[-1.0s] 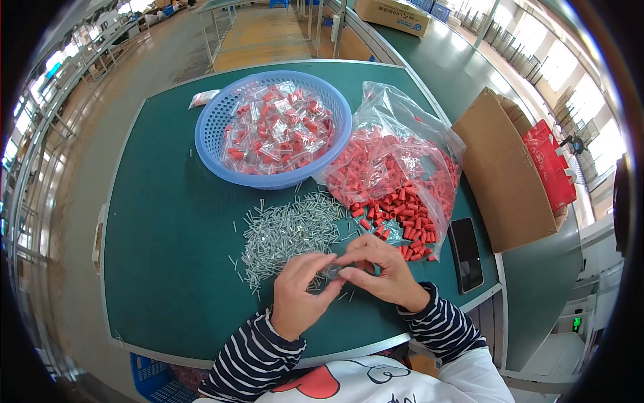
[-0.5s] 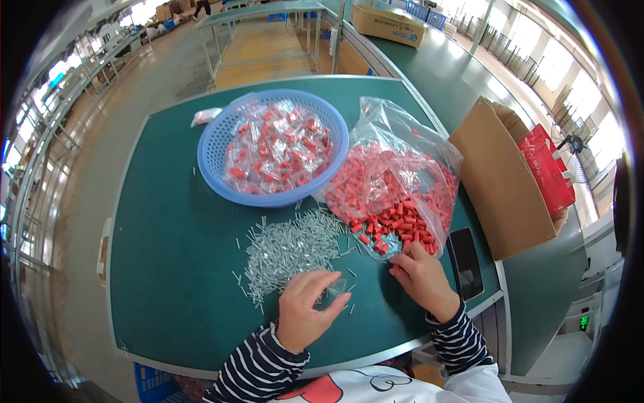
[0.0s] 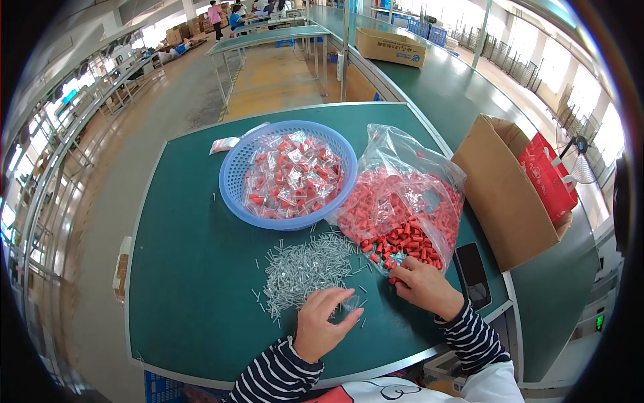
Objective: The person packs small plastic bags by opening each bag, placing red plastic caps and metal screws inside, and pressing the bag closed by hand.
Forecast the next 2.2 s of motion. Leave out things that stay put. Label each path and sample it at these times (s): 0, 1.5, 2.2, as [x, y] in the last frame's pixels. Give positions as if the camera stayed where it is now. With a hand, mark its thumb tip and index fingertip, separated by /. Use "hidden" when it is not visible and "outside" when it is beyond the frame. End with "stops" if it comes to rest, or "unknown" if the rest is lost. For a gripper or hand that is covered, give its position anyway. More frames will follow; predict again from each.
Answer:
red plastic cap: [393, 280] [346, 301] hidden
right hand: [399, 286]/[393, 277] [377, 306]/[360, 291] [358, 302]/[355, 294]

